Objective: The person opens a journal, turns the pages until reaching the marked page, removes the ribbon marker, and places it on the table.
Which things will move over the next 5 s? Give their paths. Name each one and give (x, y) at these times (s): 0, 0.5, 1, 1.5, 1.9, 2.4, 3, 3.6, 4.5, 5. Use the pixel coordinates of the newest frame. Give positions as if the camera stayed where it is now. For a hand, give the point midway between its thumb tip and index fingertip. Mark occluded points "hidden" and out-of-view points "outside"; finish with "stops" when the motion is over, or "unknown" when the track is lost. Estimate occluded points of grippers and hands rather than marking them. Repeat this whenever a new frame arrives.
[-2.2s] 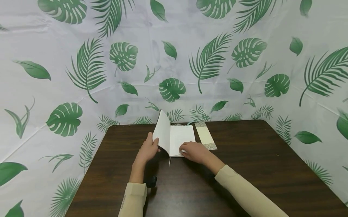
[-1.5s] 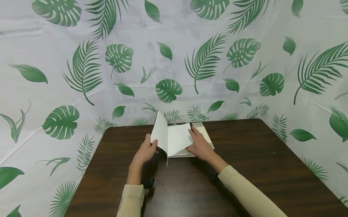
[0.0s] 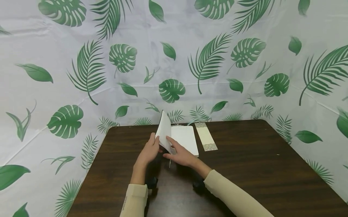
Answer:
right hand: (167, 144) (170, 144) (175, 153) (181, 153) (183, 152) (186, 154) (189, 149) (187, 137) (170, 146) (169, 147)

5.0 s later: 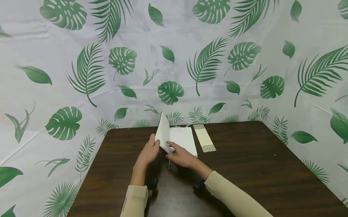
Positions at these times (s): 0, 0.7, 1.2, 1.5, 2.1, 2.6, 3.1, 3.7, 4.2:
right hand: (168, 148) (175, 154) (180, 155) (182, 154) (185, 154) (190, 138) (177, 146) (168, 146) (172, 147)

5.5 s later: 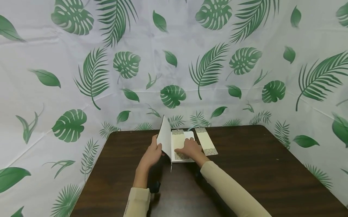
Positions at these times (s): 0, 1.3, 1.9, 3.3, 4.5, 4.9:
cream bookmark with patterned ends: (179, 144) (215, 136) (219, 140) stops
right hand: (183, 147) (222, 131) (227, 136) (178, 149) (184, 154) (191, 149)

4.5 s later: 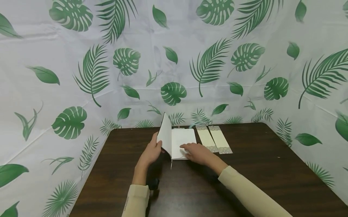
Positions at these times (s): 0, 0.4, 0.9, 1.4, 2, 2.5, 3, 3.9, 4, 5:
right hand: (185, 152) (191, 146) (183, 140) (170, 146) (174, 147) (181, 155) (184, 154) (190, 145) (190, 142) (168, 143)

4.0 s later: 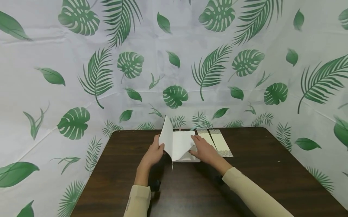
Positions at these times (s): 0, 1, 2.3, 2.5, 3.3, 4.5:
right hand: (191, 144) (169, 145) (185, 158) (185, 158) (188, 156) (181, 142)

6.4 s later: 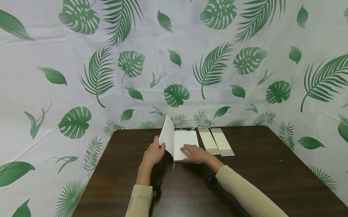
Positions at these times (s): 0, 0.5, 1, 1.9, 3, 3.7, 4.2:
left hand: (164, 140) (166, 142) (166, 142) (173, 138) (171, 137) (171, 138) (169, 140)
right hand: (183, 154) (188, 155) (191, 151) (177, 149) (188, 155) (196, 150) (194, 141)

